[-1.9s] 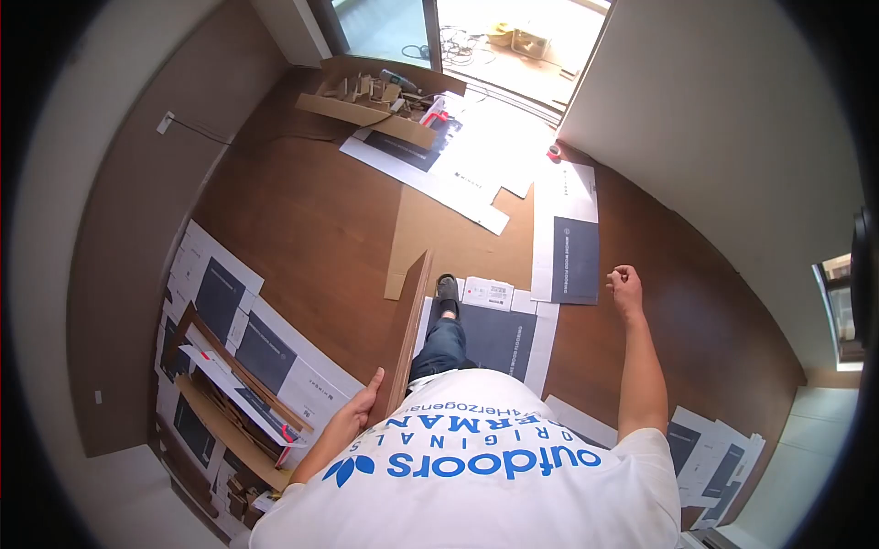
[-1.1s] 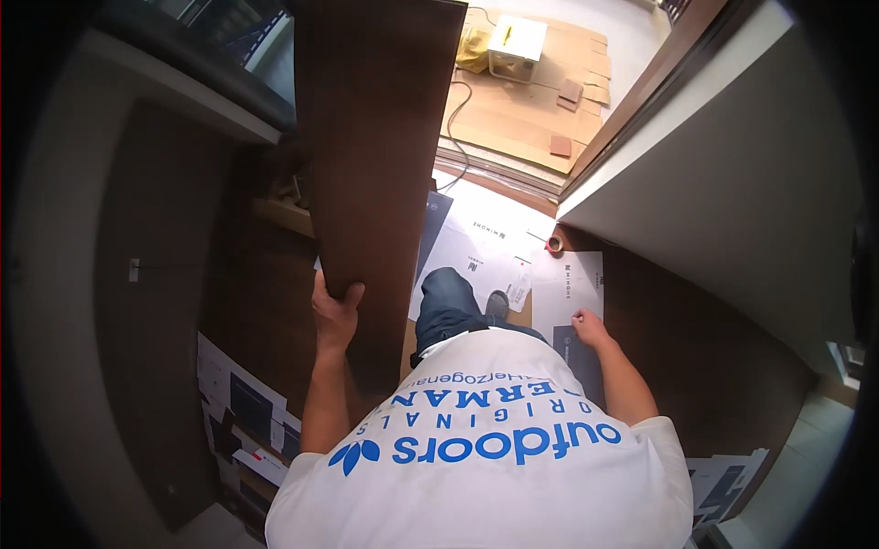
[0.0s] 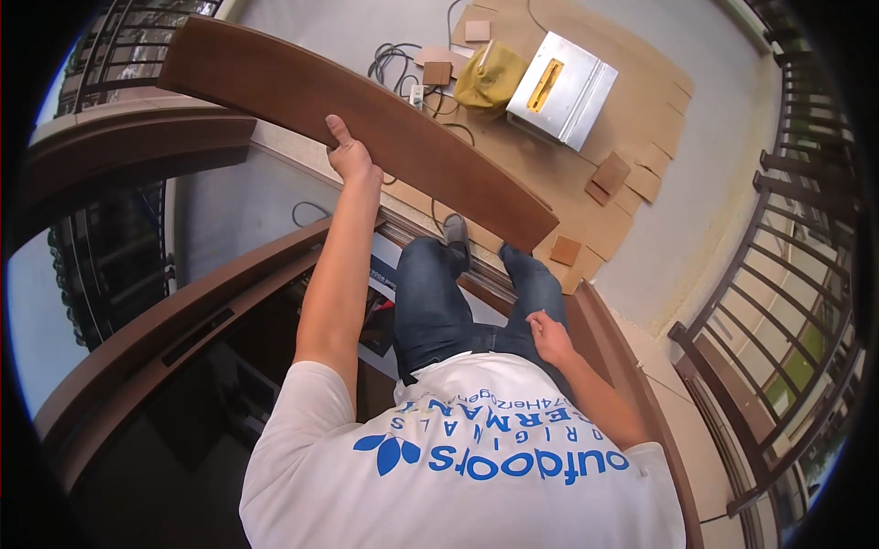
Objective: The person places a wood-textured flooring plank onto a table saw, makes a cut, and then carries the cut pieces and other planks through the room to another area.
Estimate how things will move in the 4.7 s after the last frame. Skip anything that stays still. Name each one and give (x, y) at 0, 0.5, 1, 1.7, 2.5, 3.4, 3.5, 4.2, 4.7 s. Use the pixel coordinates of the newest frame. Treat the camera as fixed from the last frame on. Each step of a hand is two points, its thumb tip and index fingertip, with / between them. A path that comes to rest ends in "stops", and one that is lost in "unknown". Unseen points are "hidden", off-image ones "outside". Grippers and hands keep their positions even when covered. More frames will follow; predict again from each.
brown wood flooring plank: (364, 121) (446, 149) (449, 160) (448, 155) (462, 160) (560, 60) (564, 57) (576, 61) (577, 64)
small pencil: (534, 317) (630, 194) hidden hidden hidden hidden hidden hidden hidden
left hand: (330, 116)/(347, 119) (411, 131)/(420, 141) (426, 154)/(435, 161) (406, 143)/(398, 155) (387, 143)/(376, 149) (498, 41)/(502, 40) (506, 37)/(511, 37) (534, 42)/(536, 42) (537, 48)/(535, 46)
right hand: (536, 322)/(534, 321) (617, 198)/(622, 192) (635, 46)/(637, 51) (648, 58)/(650, 56) (542, 198)/(549, 203) (661, 140)/(662, 135) (659, 132)/(661, 128) (623, 99)/(623, 99) (622, 102)/(625, 103)

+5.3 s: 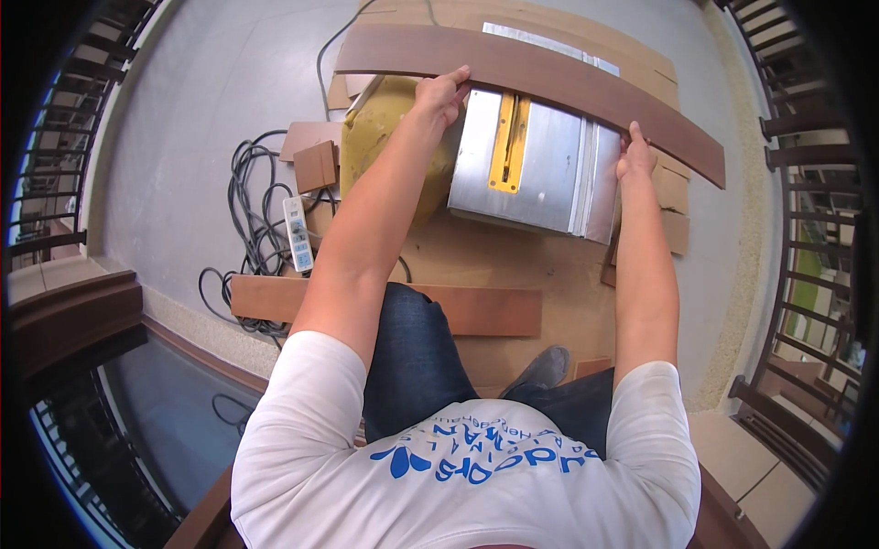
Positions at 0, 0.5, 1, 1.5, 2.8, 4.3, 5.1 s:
brown wood flooring plank: (543, 77) (541, 78) (541, 81) (542, 82) (541, 92) (536, 107) (533, 115)
left hand: (466, 68)/(462, 66) (468, 70)/(463, 68) (467, 72)/(464, 71) (465, 74)/(463, 75) (463, 86)/(462, 86) (459, 104)/(455, 102) (459, 116)/(455, 112)
right hand: (631, 123)/(633, 126) (632, 127)/(635, 130) (633, 130)/(634, 133) (633, 132)/(635, 134) (632, 142)/(636, 145) (631, 159)/(633, 160) (632, 169)/(634, 171)

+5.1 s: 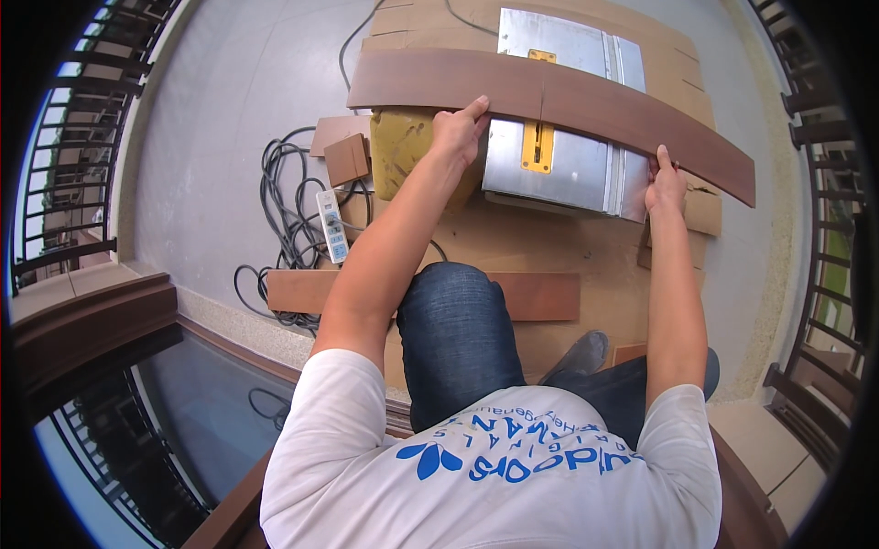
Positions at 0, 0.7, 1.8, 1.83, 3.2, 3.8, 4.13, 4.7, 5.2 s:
brown wood flooring plank: (559, 96) (560, 102) (557, 112) stops
left hand: (485, 100)/(481, 97) (483, 107)/(478, 104) (482, 117)/(476, 113) stops
right hand: (661, 146)/(663, 148) (659, 153)/(663, 155) (658, 163)/(661, 162) stops

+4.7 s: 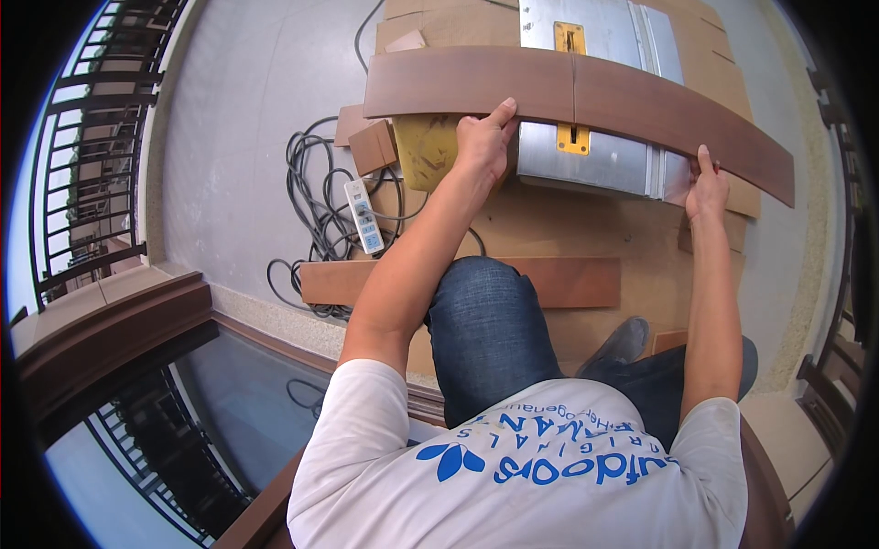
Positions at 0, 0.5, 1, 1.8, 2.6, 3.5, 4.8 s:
brown wood flooring plank: (585, 92) (584, 91) (585, 90) (684, 122) (686, 122) (686, 121) (687, 113)
short brown cut plank piece: hidden hidden hidden (460, 84) (461, 87) (462, 85) (431, 93)

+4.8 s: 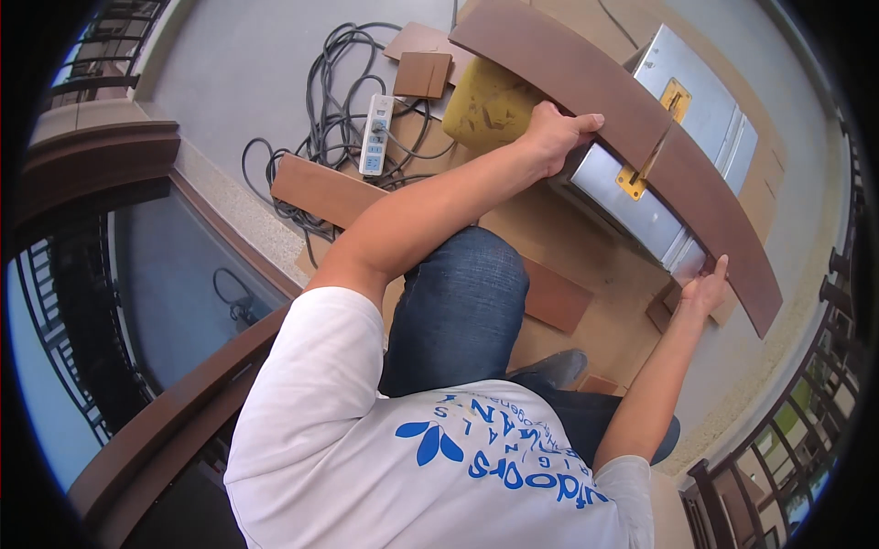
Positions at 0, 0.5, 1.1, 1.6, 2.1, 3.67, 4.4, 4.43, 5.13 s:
brown wood flooring plank: (721, 220) (723, 227) (738, 216) (742, 217) (738, 215) (700, 89) (687, 98) (687, 100) (687, 109)
short brown cut plank piece: (566, 71) (298, 194) (331, 270) (323, 266) (326, 268) (314, 261) stops
left hand: (601, 118)/(598, 112) (327, 222)/(329, 204) (337, 287)/(322, 276) (390, 287)/(392, 278) (392, 292)/(395, 286) (623, 24)/(625, 30) (631, 56)/(624, 50) (631, 57)/(624, 51) (627, 65)/(620, 61)
right hand: (724, 255)/(718, 252) (728, 263)/(723, 254) (736, 270)/(731, 260) (738, 272)/(732, 262) (737, 270)/(729, 258) (767, 211)/(764, 208) (739, 196)/(741, 197) stops

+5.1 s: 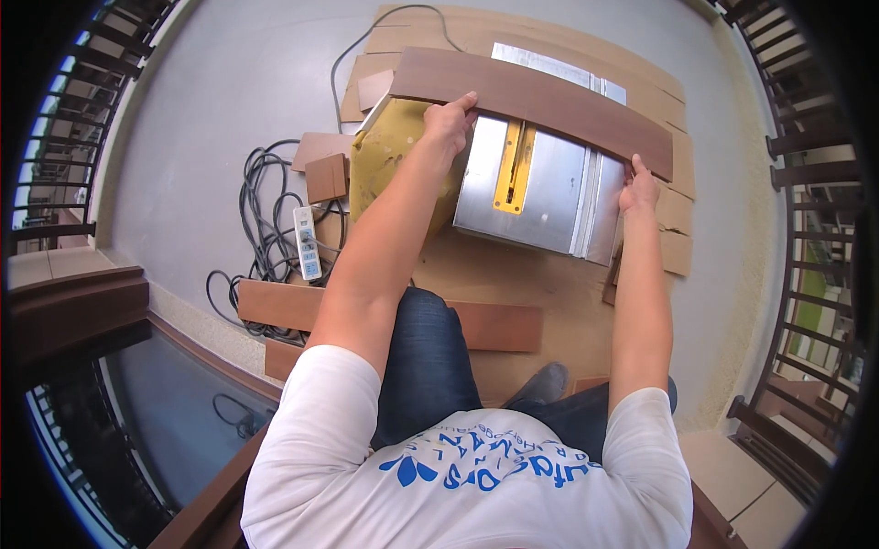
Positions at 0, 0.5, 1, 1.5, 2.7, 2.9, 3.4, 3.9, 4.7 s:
brown wood flooring plank: (538, 100) (534, 109) (530, 121) (528, 130) (604, 192) (651, 240) (631, 286) (599, 289) (599, 289)
long brown wood flooring plank: (393, 316) (393, 316) (393, 316) (393, 316) (393, 316) (393, 316) (393, 316) (394, 320) (415, 151)
short brown plank offcut: hidden hidden hidden hidden (431, 159) (327, 177) (301, 190) (294, 186) (294, 186)
small pencil: hidden hidden hidden hidden hidden hidden hidden (565, 326) (608, 301)
left hand: (471, 93)/(466, 93) (470, 103)/(467, 103) (467, 117)/(462, 118) unknown
right hand: (631, 152)/(637, 150) (633, 164)/(638, 162) (632, 176)/(636, 174) (632, 188)/(636, 186) (642, 228)/(639, 224) (679, 264)/(672, 253) (641, 308)/(638, 304) (534, 318)/(548, 322) (681, 241)/(671, 232)

